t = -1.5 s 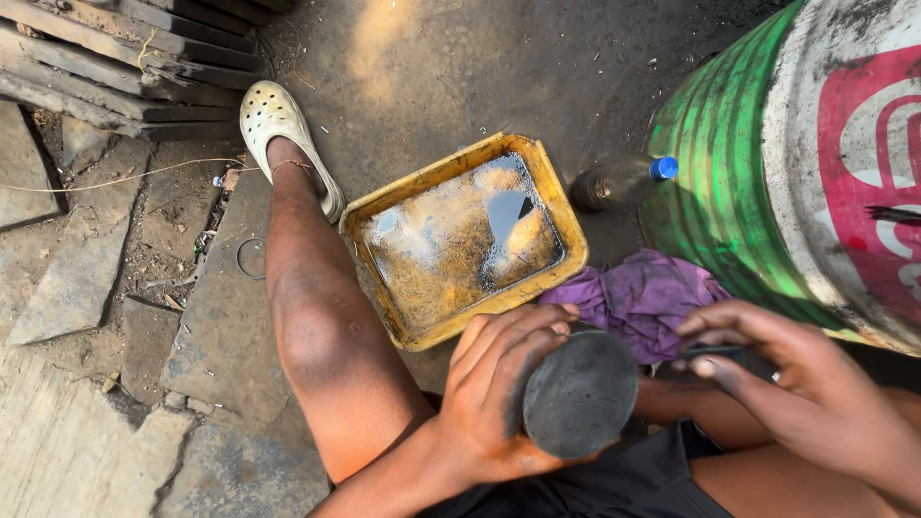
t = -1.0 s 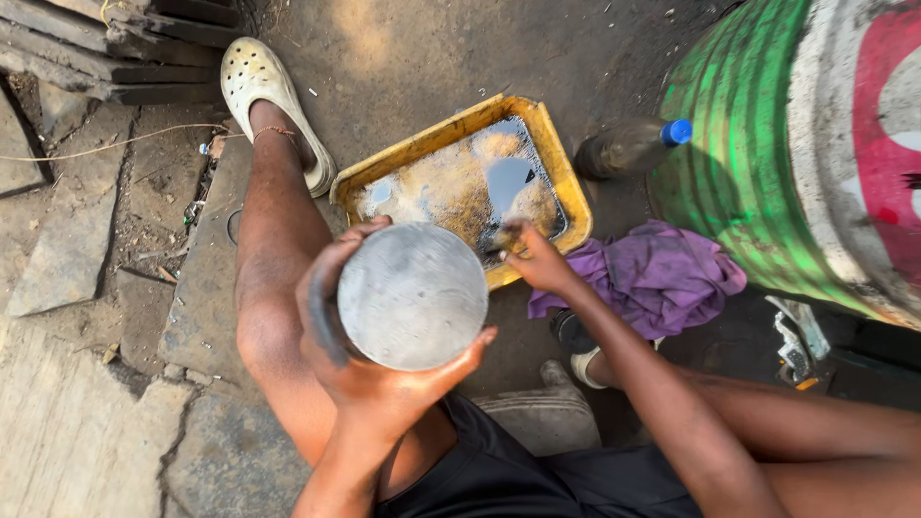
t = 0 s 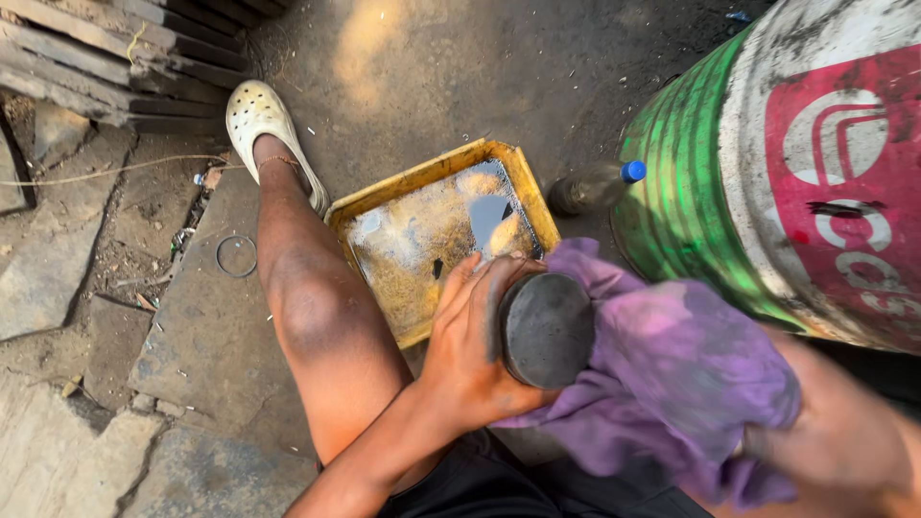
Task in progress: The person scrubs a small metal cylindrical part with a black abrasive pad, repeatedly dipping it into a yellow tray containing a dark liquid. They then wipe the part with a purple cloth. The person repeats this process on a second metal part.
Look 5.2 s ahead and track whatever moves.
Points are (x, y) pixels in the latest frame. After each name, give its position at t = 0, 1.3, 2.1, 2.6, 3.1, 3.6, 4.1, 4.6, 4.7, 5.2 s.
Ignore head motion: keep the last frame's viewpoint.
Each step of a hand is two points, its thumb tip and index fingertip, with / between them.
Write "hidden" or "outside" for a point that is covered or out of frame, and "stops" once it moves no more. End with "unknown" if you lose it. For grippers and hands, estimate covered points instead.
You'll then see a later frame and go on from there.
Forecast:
metal piston: (547, 329) (579, 358) (529, 321) (546, 329) (523, 321) (512, 331) (510, 322) (544, 284) (546, 281) hidden
purple cloth: (665, 377) (701, 300) (662, 303) (662, 303) (662, 303) (662, 303) (662, 303) (630, 320) (634, 319) (654, 281)
left hand: (561, 379)/(524, 263) (594, 426)/(501, 247) (530, 335)/(494, 238) (527, 337)/(524, 286) (512, 316)/(500, 292) (501, 312)/(502, 319) (508, 299)/(501, 312) (541, 270)/(527, 280) (547, 272)/(527, 277) (601, 258)/(628, 264)
right hand: (689, 430)/(646, 346) (703, 312)/(731, 251) (777, 373)/(786, 285) (742, 390)/(731, 304) (745, 380)/(736, 302) (742, 366)/(734, 293) (759, 405)/(716, 343) (628, 320)/(633, 306) (642, 320)/(644, 310) (736, 360)/(722, 331)

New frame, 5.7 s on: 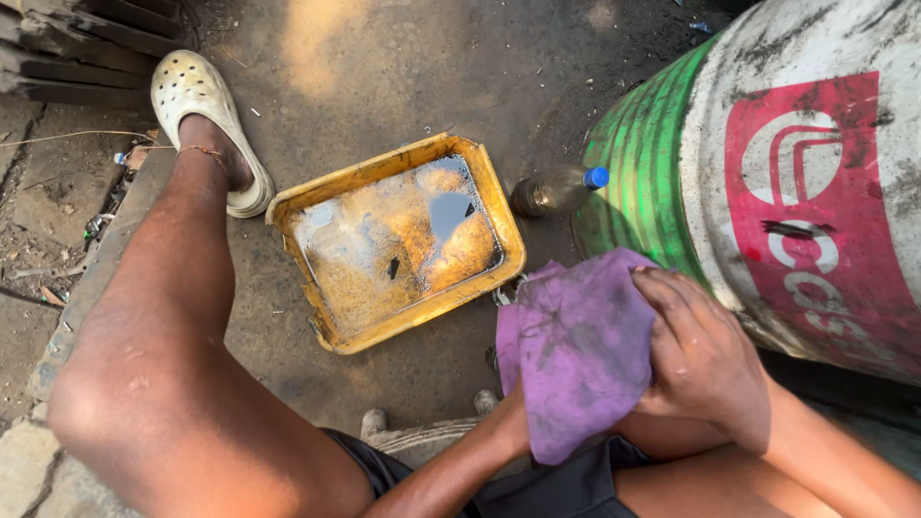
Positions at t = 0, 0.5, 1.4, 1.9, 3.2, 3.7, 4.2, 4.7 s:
metal piston: hidden hidden hidden (657, 308) (667, 317) (690, 361) (665, 371) (676, 356)
purple cloth: (578, 350) (667, 296) (622, 292) (655, 311) (698, 354) (739, 390) (692, 375) (668, 361)
left hand: (610, 344)/(632, 339) (564, 287)/(538, 287) (658, 346)/(609, 254) (653, 400)/(648, 282) (670, 393)/(657, 249) (602, 496)/(709, 363) (635, 441)/(660, 285) (660, 433)/(654, 286)
right hand: (614, 367)/(637, 289) (727, 283)/(707, 253) (599, 361)/(619, 313) (624, 402)/(648, 306) (633, 408)/(647, 338) (711, 494)/(720, 394) (633, 403)/(656, 324) (632, 357)/(697, 294)

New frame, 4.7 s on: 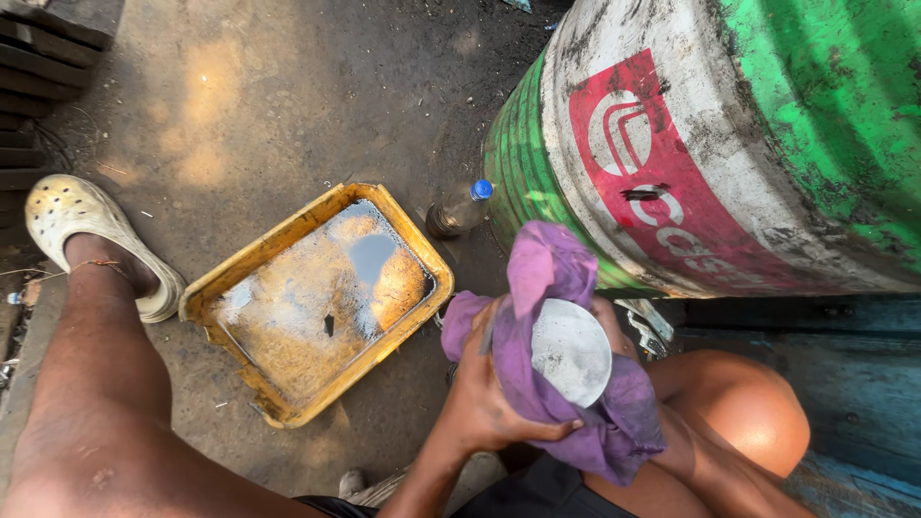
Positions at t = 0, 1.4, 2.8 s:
metal piston: (567, 354) (544, 382) (551, 370)
purple cloth: (564, 360) (543, 345) (536, 351)
left hand: (571, 431)/(527, 297) (518, 350)/(517, 298) (563, 440)/(541, 303)
right hand: (534, 366)/(573, 290) (567, 388)/(555, 331) (550, 393)/(564, 314)

